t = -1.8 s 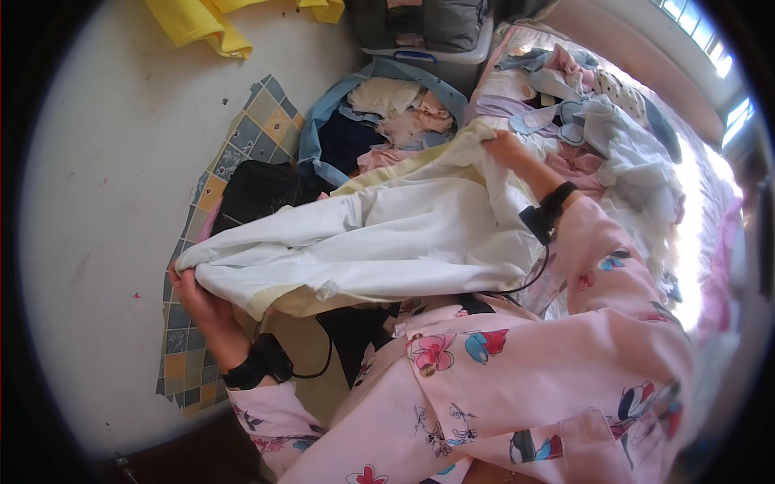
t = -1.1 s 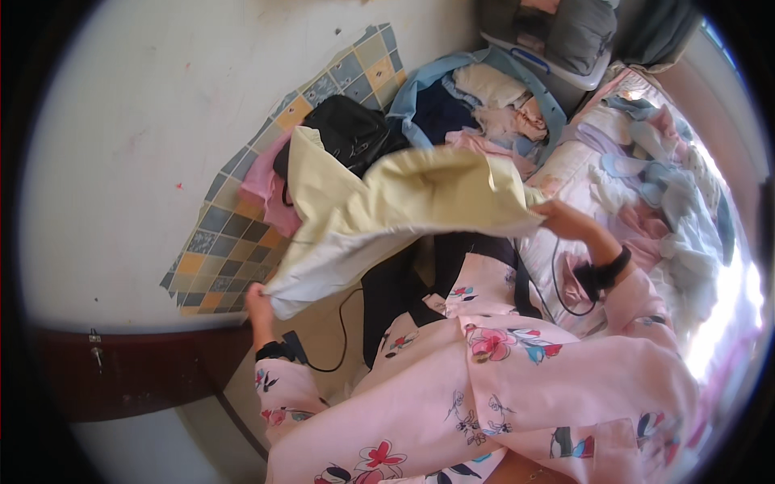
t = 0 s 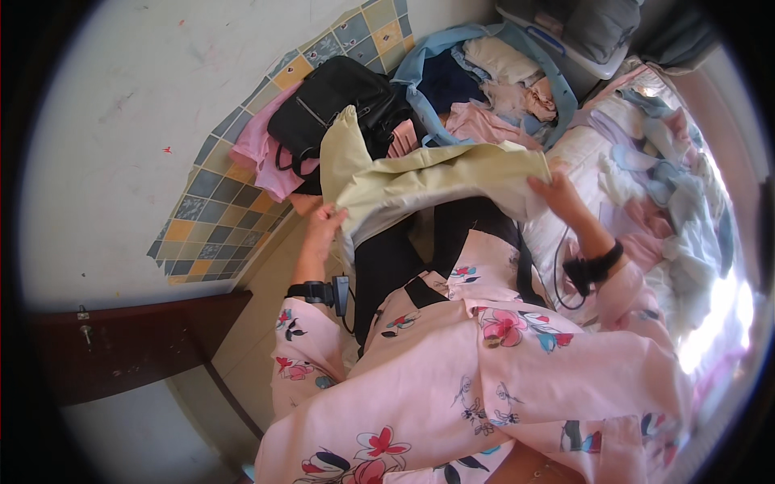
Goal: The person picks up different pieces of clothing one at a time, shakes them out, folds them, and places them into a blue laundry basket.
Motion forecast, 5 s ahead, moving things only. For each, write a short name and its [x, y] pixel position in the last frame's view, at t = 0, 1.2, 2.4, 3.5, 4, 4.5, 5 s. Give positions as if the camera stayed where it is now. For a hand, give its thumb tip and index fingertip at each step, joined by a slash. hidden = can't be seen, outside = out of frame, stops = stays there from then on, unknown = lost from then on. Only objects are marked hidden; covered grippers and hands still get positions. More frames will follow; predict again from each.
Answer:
pale yellow jacket with white lining: [424, 179] [413, 183] [578, 47] [437, 211] [435, 211] [458, 212] [441, 221]
left hand: [344, 211]/[345, 207] [260, 145]/[258, 143] [552, 163]/[578, 135] [376, 309]/[385, 286] [358, 283]/[359, 271] [308, 252]/[312, 244] [368, 286]/[348, 263]
right hand: [526, 178]/[524, 179] [510, 52]/[508, 57] unknown

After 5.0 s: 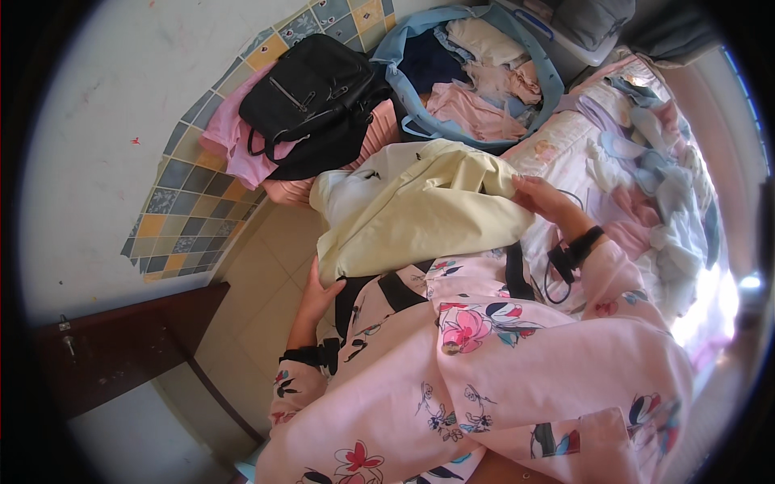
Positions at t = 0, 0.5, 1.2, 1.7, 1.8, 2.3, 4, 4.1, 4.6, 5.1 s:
pale yellow jacket with white lining: [418, 212] [414, 203] [408, 204] [405, 205] [407, 204] [406, 205] [419, 201] [405, 199] [404, 196] [393, 196]
left hand: [342, 279]/[321, 255] [343, 273]/[324, 254] [325, 275]/[317, 260] [323, 279]/[321, 265] [320, 277]/[319, 264] [267, 263]/[280, 250] [368, 267]/[369, 249] [369, 267]/[369, 251] [364, 258]/[361, 251] [377, 253]/[369, 244]
right hand: [512, 178]/[509, 189] [498, 179]/[500, 189] [487, 181]/[490, 189] [482, 181]/[490, 189] [484, 170]/[485, 177] [537, 176]/[532, 175] [546, 156]/[514, 149] [541, 156]/[507, 142] [496, 132]/[490, 123] [480, 143]/[483, 145]

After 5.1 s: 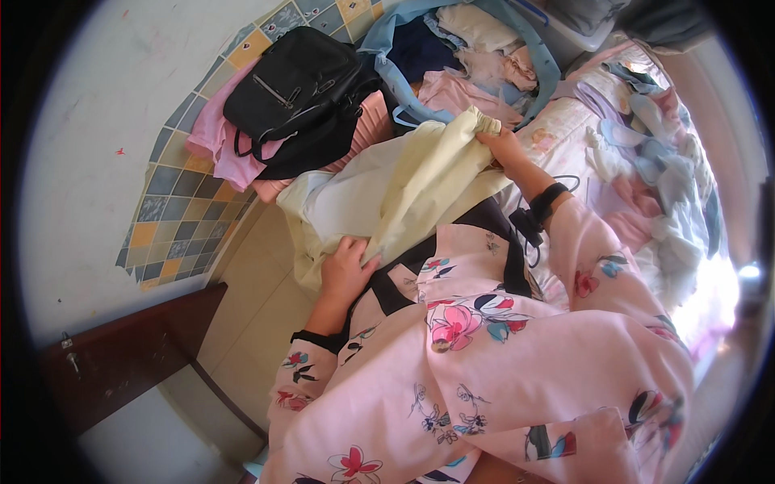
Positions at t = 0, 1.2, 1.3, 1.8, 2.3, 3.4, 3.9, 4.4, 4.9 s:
pale yellow jacket with white lining: [387, 194] [400, 211] [398, 211] [388, 210] [394, 204] [395, 210] [384, 206] [397, 203] [387, 216]
left hand: [373, 254]/[364, 244] [359, 283]/[373, 259] [359, 282]/[375, 258] [319, 186]/[325, 175] [321, 174]/[320, 178] [390, 247]/[403, 235] [377, 239]/[382, 219] [334, 253]/[345, 232] [336, 276]/[344, 258]
right hand: [477, 136]/[479, 137] [494, 200]/[477, 178] [464, 211]/[442, 190] [440, 241]/[420, 226] [441, 239]/[421, 225] [402, 173]/[389, 175] [376, 113]/[374, 109] [464, 182]/[458, 177] [421, 187]/[406, 168]

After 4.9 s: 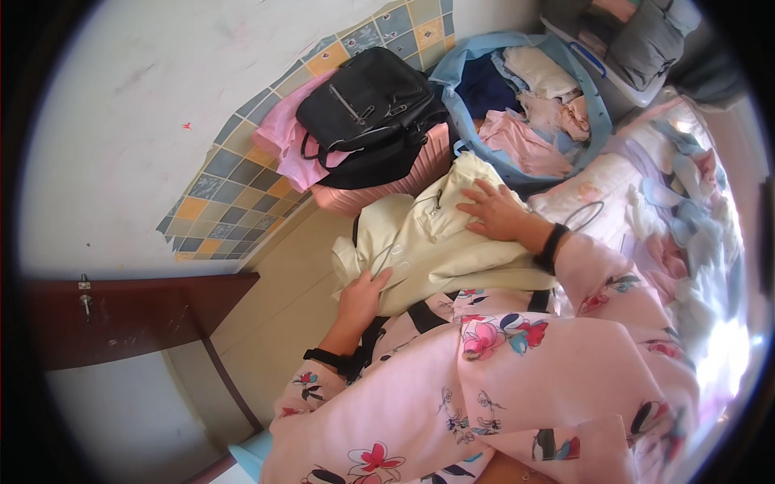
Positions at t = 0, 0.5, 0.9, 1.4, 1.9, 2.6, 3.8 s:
pale yellow jacket with white lining: [436, 242] [442, 238] [446, 235] [444, 234] [443, 236] [447, 230] [449, 228]
left hand: [377, 288]/[389, 273] [376, 254]/[372, 234] [363, 246]/[338, 237] [373, 253]/[354, 242] [380, 201]/[362, 208] [399, 223]/[410, 211] [371, 242]/[365, 230]
right hand: [472, 221]/[461, 201] [499, 185]/[508, 169] [512, 173]/[524, 164] [490, 199]/[475, 181] [467, 245]/[455, 228] [468, 235]/[460, 221] [499, 192]/[522, 155]

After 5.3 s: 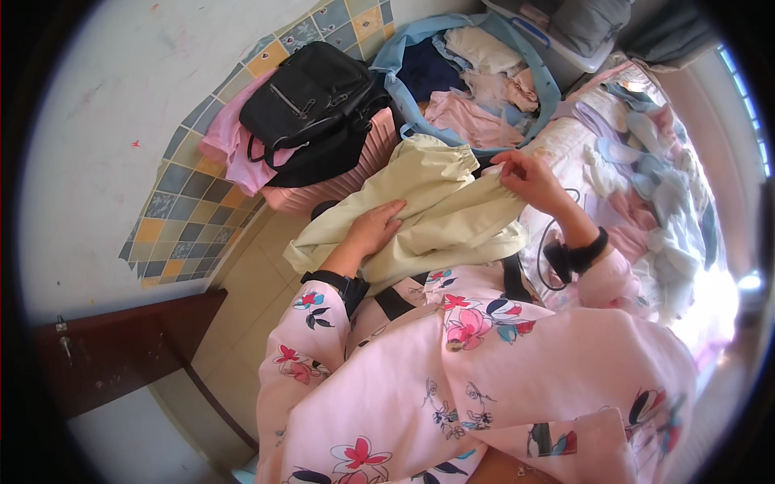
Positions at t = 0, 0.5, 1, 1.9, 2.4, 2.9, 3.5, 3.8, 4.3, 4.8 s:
pale yellow jacket with white lining: [418, 215] [410, 214] [394, 223] [392, 229] [389, 226] [389, 224] [390, 227] [390, 226] [392, 226] [385, 204]
left hand: [398, 222]/[403, 202] [373, 211]/[383, 216] [381, 238]/[376, 234] [303, 291]/[317, 300] [298, 265]/[300, 266] [291, 239]/[292, 235] [299, 255]/[293, 242] [315, 277]/[328, 289] [297, 271]/[303, 267] [324, 203]/[328, 188]
right hand: [505, 180]/[495, 165] [424, 140]/[418, 127] [392, 214]/[382, 195] [408, 224]/[397, 205] [409, 225]/[397, 206] [410, 225]/[400, 207] [412, 224]/[401, 207] [413, 224]/[402, 206] [412, 225]/[400, 209] [413, 230]/[398, 215]

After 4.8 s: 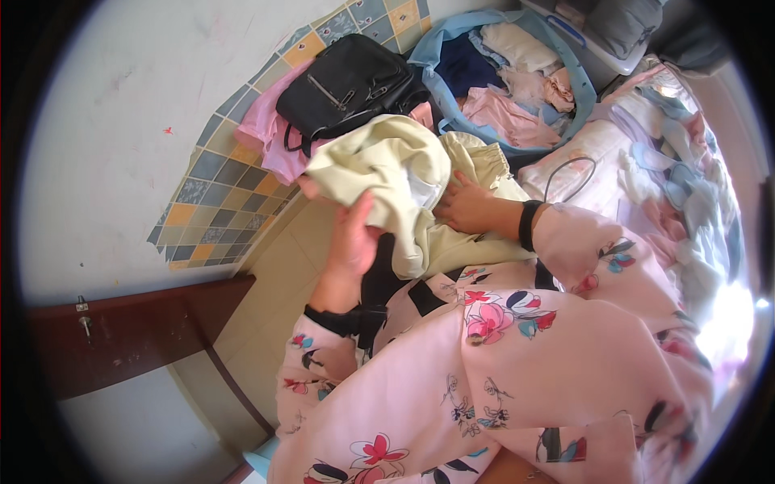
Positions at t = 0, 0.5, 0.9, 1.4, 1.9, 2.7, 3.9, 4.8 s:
pale yellow jacket with white lining: [424, 200] [477, 185] [474, 194] [473, 208] [468, 201] [513, 68] [526, 82] [531, 83]
left hand: [365, 195]/[369, 181] [504, 228]/[497, 199] [503, 254]/[501, 223] [429, 206]/[425, 217] [421, 212]/[420, 201] [470, 79]/[461, 67] [497, 73]/[508, 66] [526, 183]/[539, 173]
right hand: [450, 226]/[435, 210] [517, 227]/[508, 215] [488, 183]/[481, 150] [496, 187]/[508, 166] [508, 205]/[516, 193] [555, 66]/[554, 53] [518, 74]/[514, 69] [567, 66]/[572, 66]

